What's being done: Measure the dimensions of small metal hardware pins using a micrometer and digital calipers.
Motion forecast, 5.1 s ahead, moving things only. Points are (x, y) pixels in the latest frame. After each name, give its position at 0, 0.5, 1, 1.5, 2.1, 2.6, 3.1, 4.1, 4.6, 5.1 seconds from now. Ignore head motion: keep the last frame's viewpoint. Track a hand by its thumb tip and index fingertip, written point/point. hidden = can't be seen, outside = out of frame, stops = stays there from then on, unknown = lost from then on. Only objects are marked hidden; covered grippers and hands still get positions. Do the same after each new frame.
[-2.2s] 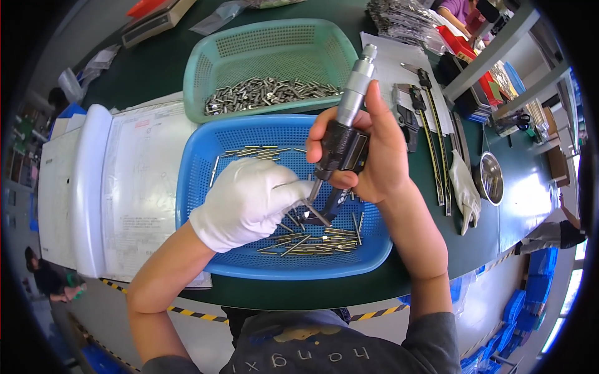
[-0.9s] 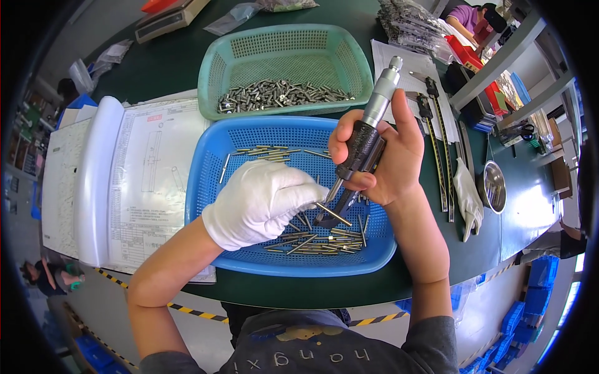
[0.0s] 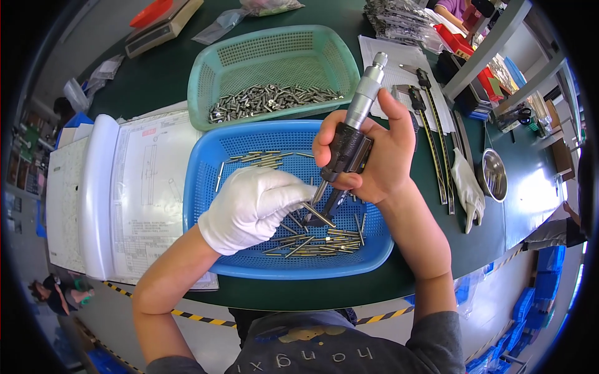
digital micrometer: (347, 147) (341, 148) (336, 150) (349, 126) (345, 129) (347, 137) (354, 148) (347, 151) (344, 147) (345, 147)
steel pin: (319, 216) (312, 212) (312, 218) (280, 228) stops
steel pin: hidden hidden hidden hidden hidden (311, 167) (305, 201) stops
left hand: (301, 203)/(310, 194) (296, 201)/(311, 190) (290, 203)/(305, 194) (262, 214)/(260, 207) (250, 161)/(251, 160) (295, 151)/(293, 148) (302, 171)/(301, 179) unknown
right hand: (392, 83)/(330, 135) (377, 85)/(316, 138) (372, 83)/(309, 140) (383, 89)/(332, 106) (376, 89)/(328, 109) (385, 89)/(328, 116) (401, 96)/(330, 133) (400, 98)/(325, 141) (379, 88)/(318, 136) (386, 88)/(315, 130)

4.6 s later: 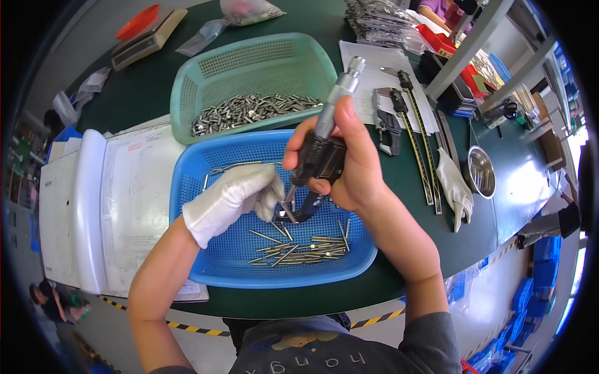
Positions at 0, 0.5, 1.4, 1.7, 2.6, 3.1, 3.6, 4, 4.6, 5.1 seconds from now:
digital micrometer: (320, 155) (306, 156) (313, 154) (320, 154) (319, 147) (319, 148) (319, 151) (312, 163) (302, 171) (314, 161)
steel pin: (288, 211) (289, 210) (292, 214) (289, 212) (244, 255) stops
steel pin: hidden hidden hidden hidden hidden (268, 173) (282, 209) (287, 214) stops
left hand: (272, 165)/(279, 194) (285, 172)/(279, 198) (282, 172)/(285, 202) (285, 175)/(288, 201) (228, 182)/(226, 180) (252, 179)/(253, 183) (271, 185)/(275, 188) (278, 187)/(280, 193) (281, 190)/(284, 199) (275, 187)/(279, 204)
right hand: (352, 95)/(295, 145) (360, 94)/(292, 139) (356, 96)/(296, 142) (353, 96)/(294, 145) (356, 95)/(303, 122) (349, 98)/(301, 126) (361, 96)/(305, 130) (355, 106)/(303, 143) (361, 101)/(296, 150) (344, 101)/(289, 148)

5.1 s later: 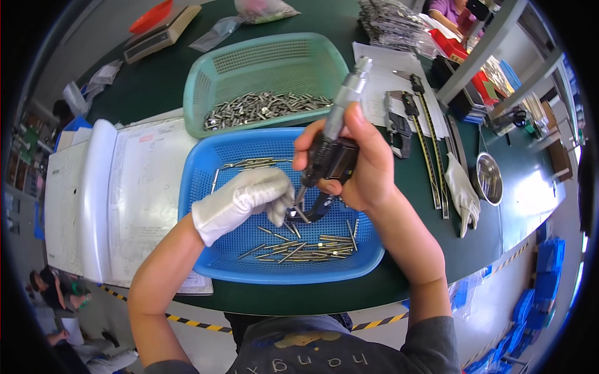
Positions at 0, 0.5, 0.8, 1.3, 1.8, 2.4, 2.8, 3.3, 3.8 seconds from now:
digital micrometer: (331, 156) (328, 157) (327, 159) (336, 157) (434, 134) (411, 202) (411, 187) stops
steel pin: (300, 213) (302, 214) (303, 216) (300, 216) (289, 211) (257, 225) stops
bunch of steel pins: (255, 163) (255, 163) (255, 163) (255, 163) (255, 163) (268, 170) (270, 171) (234, 198) (244, 211)
left hand: (287, 184)/(290, 201) (293, 186)/(289, 204) (295, 187)/(292, 205) (296, 186)/(291, 208) (276, 208)/(273, 198) (263, 178)/(259, 170) (257, 174)/(255, 169) (225, 202)/(219, 198) (235, 224)/(228, 216)
right hand: (360, 100)/(304, 145) (366, 95)/(299, 138) (368, 97)/(306, 142) (355, 97)/(296, 145) (454, 100)/(417, 96) (410, 181)/(409, 190) (402, 179)/(412, 174) (404, 182)/(413, 167) (404, 184)/(413, 167)

